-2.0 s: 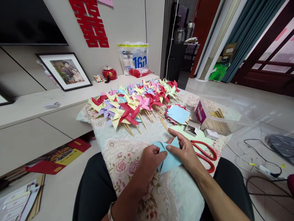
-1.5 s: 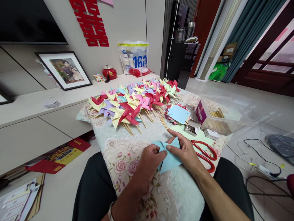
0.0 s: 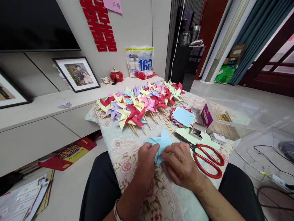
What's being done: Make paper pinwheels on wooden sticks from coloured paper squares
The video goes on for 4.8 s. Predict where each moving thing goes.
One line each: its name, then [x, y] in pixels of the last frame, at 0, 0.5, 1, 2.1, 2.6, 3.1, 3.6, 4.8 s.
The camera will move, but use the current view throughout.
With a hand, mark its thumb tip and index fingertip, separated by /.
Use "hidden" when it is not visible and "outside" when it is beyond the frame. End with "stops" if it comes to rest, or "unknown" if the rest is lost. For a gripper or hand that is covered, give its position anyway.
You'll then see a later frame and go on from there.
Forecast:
light blue paper pinwheel: [160, 147] [159, 147] [163, 145] [164, 147] [164, 147] [165, 147] [164, 146] [168, 157]
left hand: [161, 145]/[155, 151] [161, 146]/[153, 152] [165, 148]/[159, 154] [166, 150]/[163, 154] [166, 151]/[165, 152] [166, 151]/[165, 153] [165, 149]/[163, 154] [164, 160]/[160, 159]
right hand: [169, 162]/[162, 157] [167, 160]/[161, 159] [170, 152]/[170, 158] [171, 152]/[174, 158] [171, 152]/[174, 158] [171, 153]/[174, 159] [170, 151]/[172, 155] [168, 159]/[166, 135]

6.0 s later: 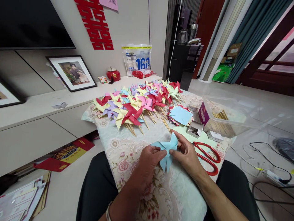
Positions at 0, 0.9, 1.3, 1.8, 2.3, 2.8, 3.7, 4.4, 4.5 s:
light blue paper pinwheel: [167, 150] [155, 143] [157, 145] [162, 144] [163, 145] [162, 145] [161, 137] stops
left hand: [170, 152]/[170, 151] [157, 139]/[155, 143] [161, 143]/[155, 150] [163, 147]/[162, 150] [164, 149]/[161, 150] [165, 148]/[162, 151] [162, 134]/[163, 136] [164, 136]/[164, 137] [164, 136]/[164, 137]
right hand: [169, 150]/[170, 130] [170, 155]/[161, 148] [166, 155]/[164, 157] [169, 150]/[167, 154] [169, 149]/[169, 155] [169, 149]/[169, 155] [190, 130]/[189, 128] [194, 127]/[193, 131] [195, 127]/[193, 130]

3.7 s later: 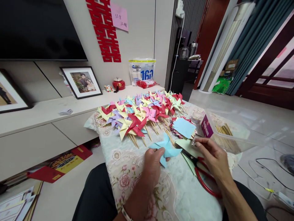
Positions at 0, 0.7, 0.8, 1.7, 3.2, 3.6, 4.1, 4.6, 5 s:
light blue paper pinwheel: [165, 149] [168, 150] [167, 149] [174, 142] [169, 145] [168, 143] [165, 142] [164, 139] [166, 138]
small metal pin: hidden hidden hidden hidden [189, 136] [185, 138] [175, 139] [170, 143] [167, 143]
left hand: [167, 147]/[167, 149] [169, 148]/[168, 149] [168, 148]/[168, 149] [175, 141]/[175, 145] [170, 145]/[169, 148] [168, 143]/[168, 146] [166, 141]/[166, 146] [165, 139]/[167, 141] [169, 140]/[169, 136]
right hand: [195, 143]/[194, 141] [199, 140]/[198, 144] [199, 139]/[197, 142] [204, 144]/[198, 147] [189, 133]/[190, 141] [186, 134]/[186, 142] [175, 140]/[176, 145] [170, 141]/[170, 146] [168, 142]/[168, 147]

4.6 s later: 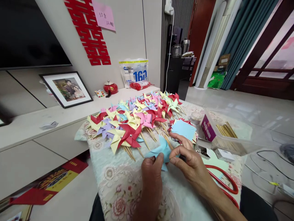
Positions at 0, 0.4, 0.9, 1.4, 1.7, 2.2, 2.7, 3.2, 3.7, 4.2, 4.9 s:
light blue paper pinwheel: [162, 152] [164, 151] [164, 152] [165, 152] [165, 151] [165, 151] [165, 152] [167, 152] [168, 153] [168, 153] [169, 157]
left hand: [164, 152]/[166, 153] [168, 153]/[168, 148] [168, 154]/[165, 145] [169, 155]/[167, 147] [170, 154]/[168, 147] [169, 155]/[167, 148] [168, 155]/[168, 154] [169, 155]/[167, 157] [170, 155]/[167, 156] [172, 155]/[168, 155] [169, 156]/[167, 153]
right hand: [170, 155]/[170, 161] [167, 156]/[167, 162] [168, 154]/[168, 159] [169, 154]/[170, 160] [169, 154]/[171, 161] [169, 154]/[171, 161] [168, 154]/[166, 151] [168, 154]/[170, 138] [168, 152]/[170, 141] [170, 152]/[170, 142] unknown

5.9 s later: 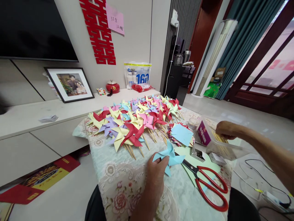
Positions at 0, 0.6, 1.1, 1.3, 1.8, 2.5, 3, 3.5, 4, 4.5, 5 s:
light blue paper pinwheel: [169, 157] [166, 153] [173, 155] [175, 157] [178, 183] [174, 182] [180, 172] [178, 171] stops
wooden stick: hidden hidden [193, 178] [193, 178] [172, 167] [165, 156] [171, 155] [176, 160] stops
left hand: [170, 157]/[168, 154] [167, 153]/[163, 149] [175, 160]/[170, 160] [178, 162]/[173, 163] [161, 154]/[175, 164] [165, 151]/[163, 149] [173, 157]/[171, 155] [176, 161]/[175, 160] [179, 160]/[176, 160] [179, 159]/[175, 161] [177, 160]/[176, 163]
right hand: [216, 108]/[213, 110] [175, 170]/[178, 173] [173, 160]/[174, 160] [175, 161]/[175, 161] [180, 192]/[184, 188] [176, 188]/[176, 184] [183, 168]/[184, 170] [181, 162]/[180, 165] [181, 162]/[180, 166] [181, 162]/[180, 166] [182, 164]/[180, 166]

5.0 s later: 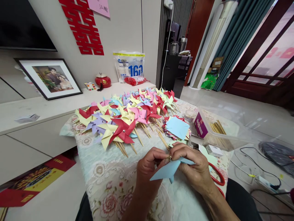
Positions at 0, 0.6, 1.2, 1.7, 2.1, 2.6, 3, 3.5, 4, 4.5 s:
light blue paper pinwheel: [171, 168] [171, 170] [171, 169] [170, 168] [171, 168] [172, 169] [169, 151] [162, 147] [163, 148] [166, 148]
wooden stick: [170, 158] [170, 159] [170, 158] hidden hidden hidden [165, 167] [159, 175] [160, 175] hidden
left hand: [170, 157]/[169, 160] [169, 159]/[169, 161] [167, 161]/[169, 161] [166, 161]/[169, 161] [165, 163]/[169, 161] [164, 165]/[172, 161] [167, 160]/[169, 156] [167, 156]/[165, 151] [169, 155]/[165, 149] [167, 158]/[164, 156]
right hand: [175, 162]/[173, 164] [175, 161]/[173, 164] [174, 161]/[172, 163] [173, 160]/[169, 158] [173, 157]/[170, 158] [176, 157]/[173, 160] [172, 150]/[173, 140] [174, 147]/[168, 141] [170, 149]/[165, 142] [172, 154]/[165, 144]

